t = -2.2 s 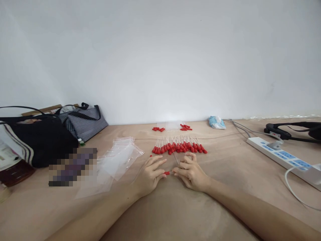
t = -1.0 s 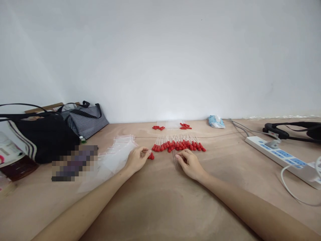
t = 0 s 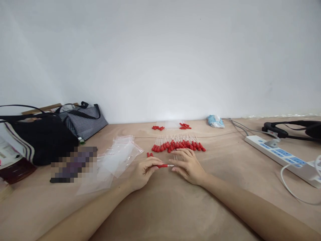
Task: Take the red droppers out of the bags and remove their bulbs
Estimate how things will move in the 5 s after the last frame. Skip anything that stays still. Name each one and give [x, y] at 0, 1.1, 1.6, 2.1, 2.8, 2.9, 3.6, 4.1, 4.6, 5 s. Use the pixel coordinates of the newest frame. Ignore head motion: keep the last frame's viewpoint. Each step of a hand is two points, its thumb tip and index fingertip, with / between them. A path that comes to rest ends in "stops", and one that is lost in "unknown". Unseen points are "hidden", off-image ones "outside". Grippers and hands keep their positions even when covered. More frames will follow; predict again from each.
red dropper bulb: [162, 166] [152, 166] hidden hidden hidden hidden hidden hidden hidden hidden
clear glass dropper tube: [171, 166] [184, 163] [180, 161] hidden hidden hidden hidden hidden hidden hidden
red dropper bulb: hidden hidden hidden [160, 148] [167, 168] [166, 170] [167, 174] [153, 161] [145, 158] [145, 158]
clear glass dropper tube: hidden hidden hidden hidden [173, 168] [173, 169] [173, 174] [184, 160] hidden hidden
left hand: [157, 167]/[164, 166] [154, 167]/[157, 169] [160, 155]/[154, 153] [166, 149]/[164, 147] [164, 170]/[168, 168] [167, 174]/[170, 164] [163, 174]/[167, 177] [148, 163]/[153, 159] [145, 154]/[143, 152] [171, 140]/[166, 140]
right hand: [174, 169]/[169, 162] [185, 165]/[180, 164] [186, 159]/[182, 159] [181, 158]/[179, 162] [177, 170]/[173, 168] [177, 170]/[172, 168] [177, 175]/[173, 173] [188, 163]/[182, 158] [182, 161]/[177, 156] [185, 158]/[181, 158]

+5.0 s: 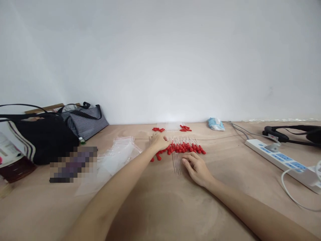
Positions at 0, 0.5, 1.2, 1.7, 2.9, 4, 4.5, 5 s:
red dropper bulb: hidden [157, 150] [163, 175] [163, 179] hidden [142, 158] stops
clear glass dropper tube: [170, 144] [172, 144] [168, 175] [170, 179] hidden hidden hidden hidden
red dropper bulb: hidden hidden hidden hidden [156, 151] [166, 167] [161, 172] [137, 154]
clear glass dropper tube: hidden hidden hidden hidden hidden [173, 168] [172, 171] [183, 157]
left hand: [171, 142]/[166, 142] [161, 150]/[160, 151] [164, 178]/[165, 175] [162, 180]/[163, 182] [161, 153]/[161, 149] [164, 170]/[168, 165] [157, 170]/[160, 173] [139, 155]/[140, 150]
right hand: [185, 160]/[181, 160] [183, 163]/[185, 147] [172, 177]/[167, 175] [174, 181]/[169, 179] [185, 156]/[185, 162] [177, 170]/[171, 167] [184, 172]/[175, 170] [193, 161]/[186, 158]

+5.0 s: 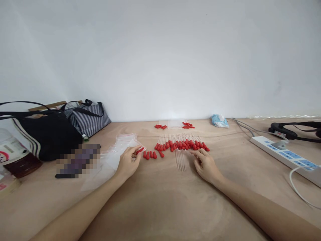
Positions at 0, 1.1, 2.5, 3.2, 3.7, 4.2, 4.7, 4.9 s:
red dropper bulb: hidden [152, 141] [169, 172] hidden hidden hidden hidden hidden
clear glass dropper tube: hidden hidden [175, 172] [188, 160] hidden hidden hidden hidden
red dropper bulb: hidden hidden hidden hidden hidden [168, 168] [169, 172] [155, 163]
clear glass dropper tube: hidden hidden hidden hidden [156, 134] [173, 167] [174, 172] [189, 160]
left hand: [142, 152]/[143, 147] [153, 142]/[153, 148] [168, 173]/[170, 175] [161, 142]/[157, 149] [157, 139]/[155, 145] [170, 169]/[167, 170] [168, 172]/[171, 173] [157, 165]/[161, 166]
right hand: [197, 158]/[189, 155] [191, 158]/[188, 156] [182, 173]/[175, 173] [194, 158]/[190, 156] [191, 156]/[188, 156] [177, 167]/[173, 166] [180, 171]/[178, 173] [192, 162]/[189, 162]

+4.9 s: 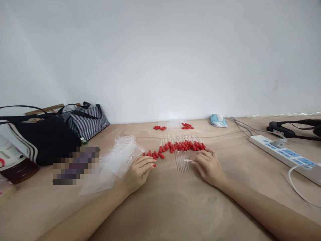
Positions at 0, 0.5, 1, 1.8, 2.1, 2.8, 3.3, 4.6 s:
red dropper bulb: hidden hidden hidden [167, 173] [155, 164] hidden hidden hidden
clear glass dropper tube: hidden hidden [158, 134] [173, 173] [192, 160] hidden hidden hidden
red dropper bulb: hidden hidden hidden hidden hidden hidden [165, 147] [168, 174]
left hand: [156, 168]/[160, 168] [159, 144]/[153, 147] [159, 140]/[159, 144] [168, 173]/[168, 174] [153, 165]/[156, 164] [164, 146]/[160, 151] [167, 147]/[164, 151] [170, 175]/[170, 174]
right hand: [191, 163]/[188, 163] [194, 159]/[191, 160] [191, 158]/[187, 156] [179, 174]/[175, 172] [195, 160]/[191, 158] [189, 160]/[188, 160] [189, 160]/[183, 157] [179, 173]/[175, 171]

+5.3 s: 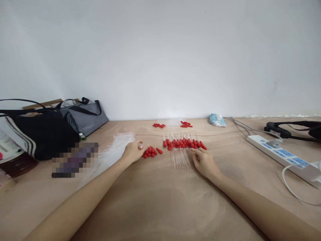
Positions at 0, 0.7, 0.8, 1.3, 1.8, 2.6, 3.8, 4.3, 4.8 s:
red dropper bulb: hidden [162, 139] [159, 148] [164, 166] [165, 171] hidden hidden hidden hidden
clear glass dropper tube: hidden [163, 132] [165, 139] [172, 166] [171, 171] hidden hidden hidden hidden
red dropper bulb: hidden hidden hidden hidden hidden hidden [164, 169] [166, 172] [138, 143]
clear glass dropper tube: hidden hidden hidden hidden hidden hidden [171, 168] [172, 172] [190, 157]
left hand: [148, 145]/[143, 143] [164, 141]/[161, 146] [162, 148]/[159, 151] [163, 168]/[161, 167] [166, 172]/[164, 174] [153, 141]/[148, 143] [165, 170]/[165, 168] [163, 171]/[164, 173] [139, 145]/[142, 146]
right hand: [194, 154]/[188, 150] [191, 153]/[188, 151] [189, 155]/[188, 146] [174, 168]/[171, 165] [176, 172]/[173, 171] [189, 155]/[184, 153] [175, 170]/[167, 166] [177, 172]/[170, 170] [190, 159]/[186, 157]

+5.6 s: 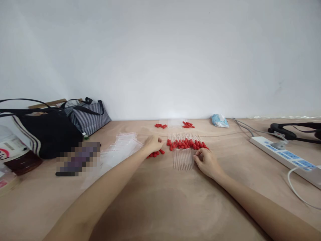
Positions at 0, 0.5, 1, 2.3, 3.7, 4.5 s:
red-bulb glass dropper: hidden hidden [166, 143] [166, 143] hidden [171, 174]
right hand: [196, 156]/[197, 157] [197, 158]/[192, 155] [191, 156]/[190, 149] [192, 164]/[188, 163] [193, 157]/[191, 148] [185, 172]/[179, 171]

